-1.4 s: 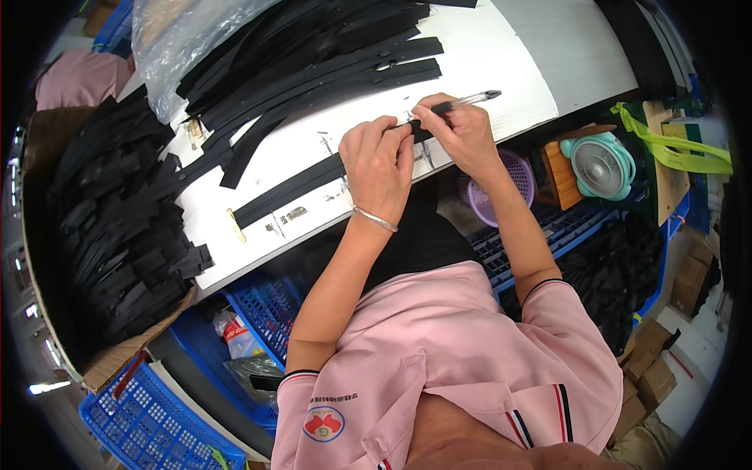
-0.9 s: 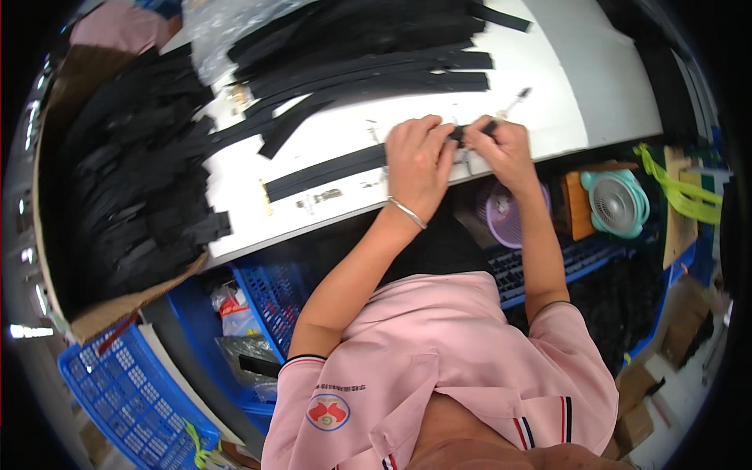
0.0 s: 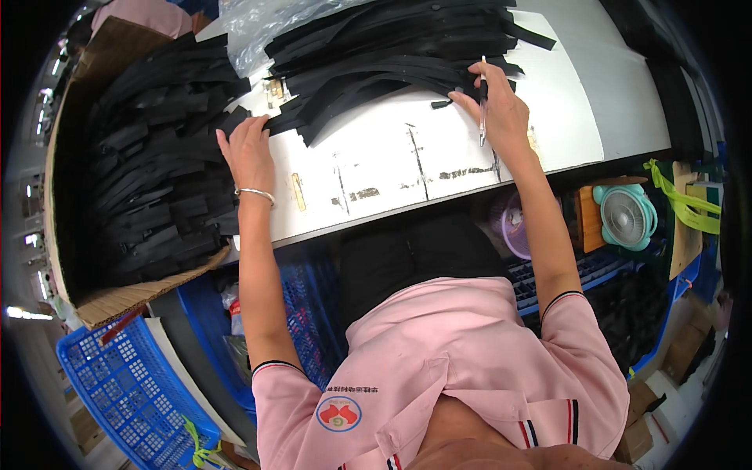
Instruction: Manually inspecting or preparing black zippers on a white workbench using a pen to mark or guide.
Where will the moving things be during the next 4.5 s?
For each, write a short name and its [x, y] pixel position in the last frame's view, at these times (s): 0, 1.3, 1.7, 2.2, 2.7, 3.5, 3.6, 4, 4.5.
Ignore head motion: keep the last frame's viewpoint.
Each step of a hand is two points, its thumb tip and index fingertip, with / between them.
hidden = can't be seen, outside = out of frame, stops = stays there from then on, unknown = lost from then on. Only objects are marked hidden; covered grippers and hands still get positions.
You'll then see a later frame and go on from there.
pen with black grip: [483, 101] [517, 184] [535, 179] [540, 180] [401, 147] [391, 153] [389, 157] [405, 150] [464, 132]
black zipper: [385, 80] [397, 116] stops
black zipper: hidden [403, 150] [411, 146] [416, 156] stops
left hand: [265, 130]/[265, 120] [416, 165]/[416, 148] [371, 191]/[350, 160] [374, 213]/[341, 182] stops
right hand: [451, 99]/[474, 72] [497, 172]/[505, 148] [514, 165]/[520, 144] [519, 159]/[523, 138] [363, 158]/[361, 155] [358, 170]/[366, 171] [358, 176]/[371, 181] [370, 176]/[371, 176] [428, 138]/[431, 142]

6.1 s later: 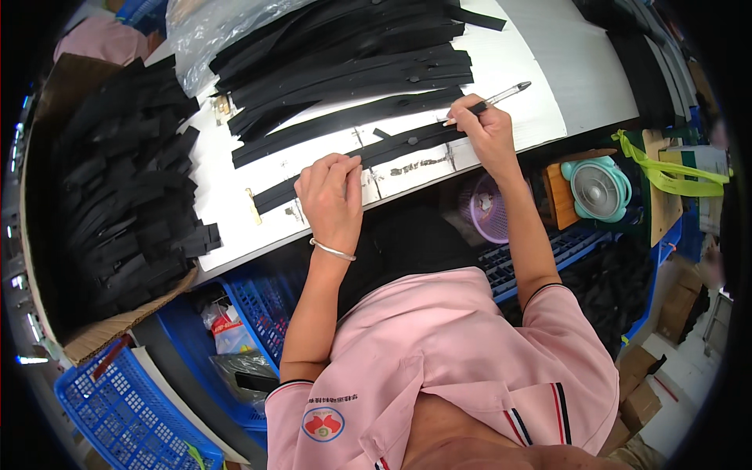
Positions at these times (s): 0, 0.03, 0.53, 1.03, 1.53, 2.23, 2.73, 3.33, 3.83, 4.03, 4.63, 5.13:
pen with black grip: [486, 102] [485, 103] [468, 110] [468, 113] [498, 114] [494, 106] [499, 105] [382, 220] [445, 179] [498, 149] [576, 146] [517, 155]
black zipper: [344, 117] [344, 117] [344, 117] [344, 117] [341, 89] [336, 82] [336, 82] hidden hidden hidden hidden hidden
black zipper: [363, 156] [365, 156] [366, 160] [366, 160] [342, 94] [338, 90] [338, 90] hidden hidden hidden hidden hidden
black zipper: hidden hidden hidden hidden hidden hidden [162, 161] [252, 141] [312, 146] [347, 135] [435, 109] [386, 167]
left hand: [361, 167]/[359, 159] [362, 166]/[361, 157] [427, 141]/[429, 131] [428, 139]/[430, 130] [386, 69]/[381, 35] [196, 185]/[201, 151] [307, 147]/[302, 147] [315, 151]/[310, 130] [310, 159]/[309, 127] [304, 141]/[306, 133] [338, 118]/[335, 108] [284, 200]/[273, 182]
right hand: [455, 106]/[449, 113] [453, 107]/[448, 114] [442, 113]/[443, 118] [444, 126]/[445, 131] [461, 117]/[458, 127] [460, 111]/[455, 117] [461, 103]/[453, 102] [368, 217]/[359, 189] [413, 156]/[413, 138] [461, 126]/[470, 115] [551, 125]/[554, 114] [483, 143]/[488, 127]

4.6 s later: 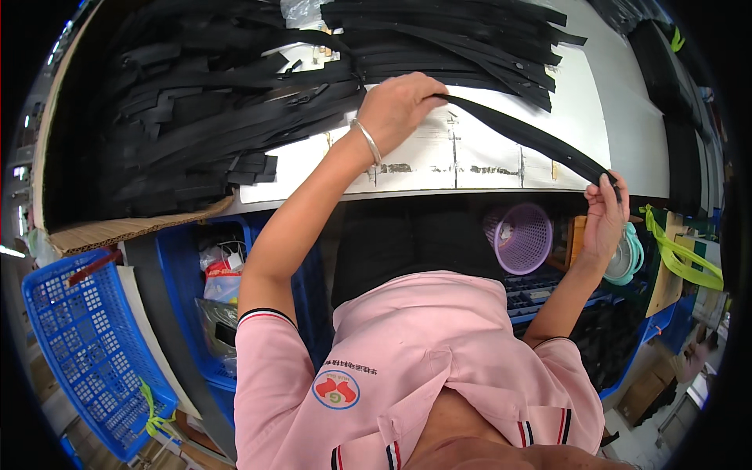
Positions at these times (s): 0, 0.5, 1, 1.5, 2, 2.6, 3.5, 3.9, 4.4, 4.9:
pen with black grip: [618, 202] [570, 193] [588, 186] [560, 166] [558, 183] [432, 135] [427, 142] [475, 142] [500, 135] [493, 137]
black zipper: [516, 129] [458, 164] [466, 151] [443, 147] [443, 148] [450, 147] [449, 149] [440, 147] stops
left hand: [440, 103]/[438, 93] [356, 159]/[352, 137] [392, 186]/[375, 150] [375, 189]/[359, 153] [379, 188]/[359, 153] [390, 186]/[367, 152] [390, 187]/[368, 153] [386, 188]/[364, 155] [416, 186]/[414, 160] [441, 155]/[443, 148]
right hand: [604, 178]/[608, 170] [546, 173]/[553, 161] [564, 163]/[572, 153] [547, 153]/[564, 145] [553, 156]/[557, 141] [393, 136]/[392, 134] [391, 153]/[390, 152] [439, 137]/[432, 142] [468, 129]/[464, 137] [464, 136]/[462, 145]

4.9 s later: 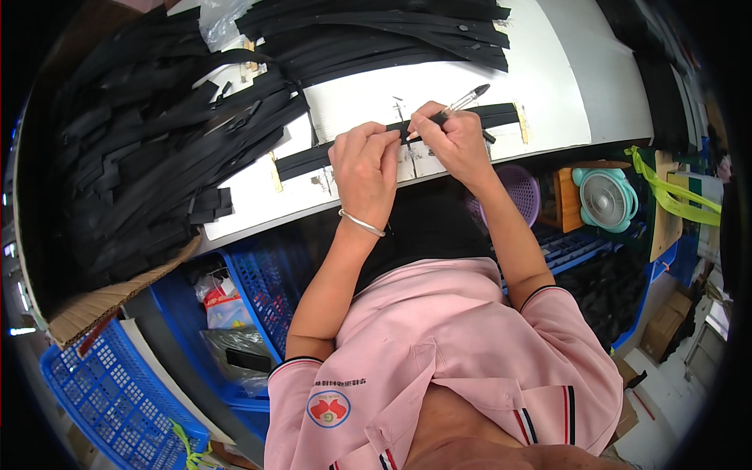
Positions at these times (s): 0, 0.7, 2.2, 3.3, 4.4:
pen with black grip: [448, 112] [509, 176] [510, 108] [533, 122] [496, 184]
black zipper: [395, 135] [398, 132] [396, 135] [396, 138] [391, 84]
black zipper: [235, 55] [235, 55] [235, 55] [235, 55] [381, 139]
left hand: [395, 144]/[395, 136] [389, 144]/[389, 136] [465, 128]/[467, 123] [445, 127]/[450, 117] [392, 137]/[406, 113]
right hand: [416, 118]/[416, 127] [486, 143]/[490, 135] [485, 103]/[478, 107] [500, 109]/[489, 117] [487, 147]/[490, 130]

